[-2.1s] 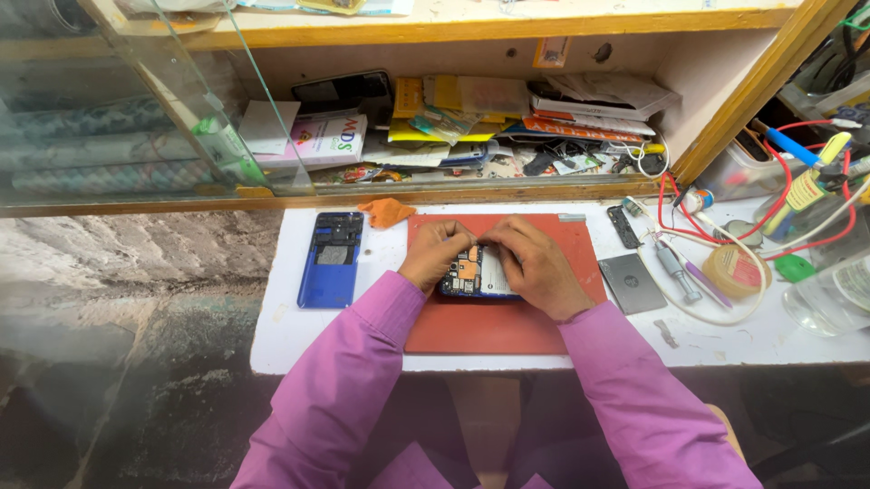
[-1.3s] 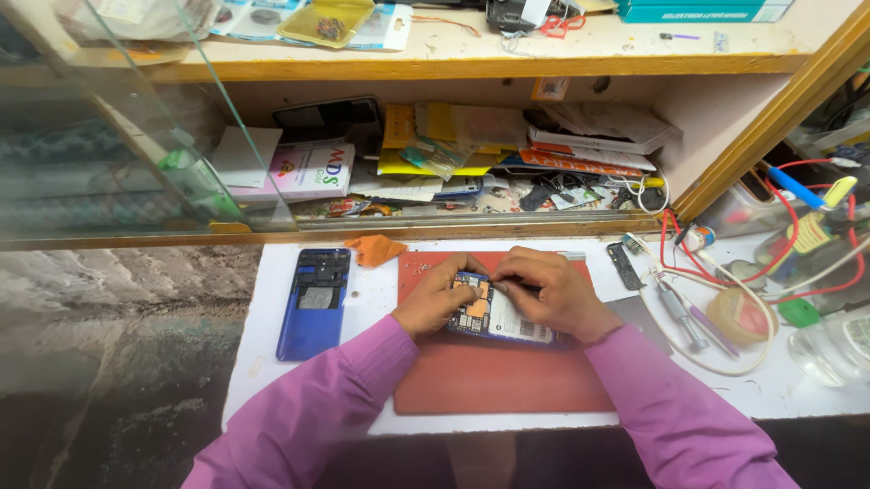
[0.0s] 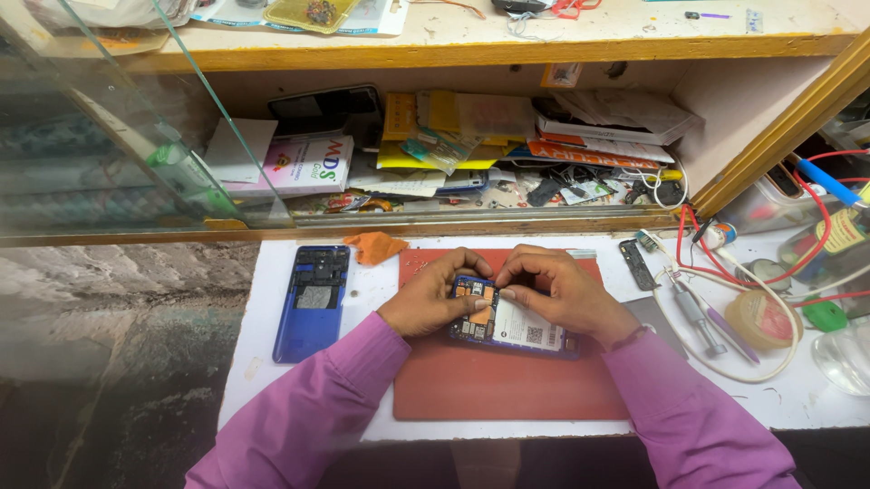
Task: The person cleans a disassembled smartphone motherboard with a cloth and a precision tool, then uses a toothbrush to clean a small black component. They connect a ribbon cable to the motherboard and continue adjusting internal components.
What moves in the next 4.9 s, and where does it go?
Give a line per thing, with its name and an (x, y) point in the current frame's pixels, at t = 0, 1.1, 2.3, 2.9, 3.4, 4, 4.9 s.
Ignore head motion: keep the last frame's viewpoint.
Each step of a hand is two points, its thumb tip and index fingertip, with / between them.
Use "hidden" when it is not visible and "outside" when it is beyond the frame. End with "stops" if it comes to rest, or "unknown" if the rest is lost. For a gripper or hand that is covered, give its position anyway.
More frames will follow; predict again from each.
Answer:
left hand: (485, 304)/(488, 275) (484, 306)/(488, 283) (483, 296)/(487, 271) (485, 296)/(487, 291) (483, 296)/(485, 291) (479, 292)/(485, 291) (479, 285)/(484, 251)

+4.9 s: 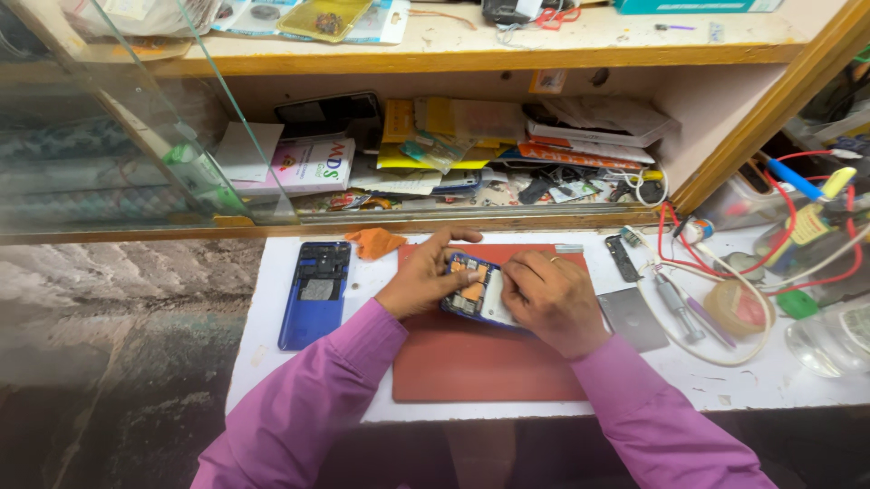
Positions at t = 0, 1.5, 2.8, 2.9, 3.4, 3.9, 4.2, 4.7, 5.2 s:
opened blue smartphone with exposed battery: (495, 295) (490, 284) (492, 281) (491, 281) (493, 279) stops
toothbrush with purple handle: (681, 291) (681, 291) (681, 291) (681, 291) (681, 291) (670, 283) (661, 276) (691, 253) (558, 238)
left hand: (474, 276)/(478, 245) (488, 245)/(482, 241) (476, 246)/(479, 229) (478, 247)/(480, 228) (479, 248)/(475, 217) (484, 242)/(478, 208) (488, 248)/(482, 204) (484, 248)/(476, 208) (482, 249)/(481, 224)
right hand: (510, 278)/(509, 275) (498, 252)/(500, 242) (509, 250)/(507, 246) (508, 250)/(506, 245) (516, 243)/(518, 234) (647, 252)/(652, 239) (641, 254)/(644, 246) (658, 228)/(662, 220) (528, 241)/(524, 232)

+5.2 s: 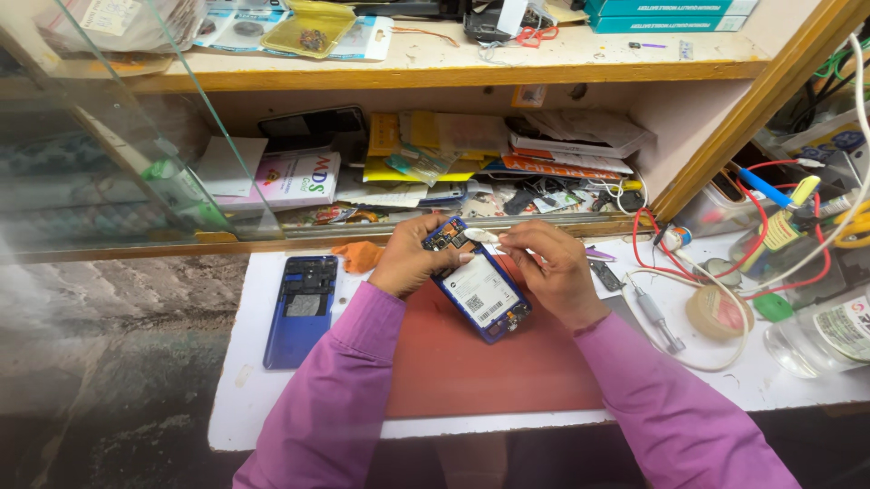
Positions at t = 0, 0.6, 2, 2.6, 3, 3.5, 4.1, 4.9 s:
opened blue smartphone with exposed battery: (476, 281) (475, 279) (450, 299) (464, 312) (464, 310) (462, 303) stops
toothbrush with purple handle: (541, 246) (538, 250) (681, 243) (664, 263) (683, 258) (683, 258) hidden hidden
slim blue-grey phone: (443, 194) (443, 194) (443, 194) (443, 194) (443, 194) (402, 163) hidden hidden
left hand: (466, 258)/(465, 232) (468, 257)/(465, 237) (432, 281)/(419, 258) (444, 297)/(429, 278) (444, 295)/(429, 278) (444, 289)/(430, 274) stops
right hand: (511, 250)/(508, 240) (515, 253)/(515, 243) (644, 228)/(652, 222) (624, 248)/(624, 235) (452, 215)/(430, 199) (433, 175)/(401, 170) (479, 192)/(444, 197) (522, 181)/(497, 188)

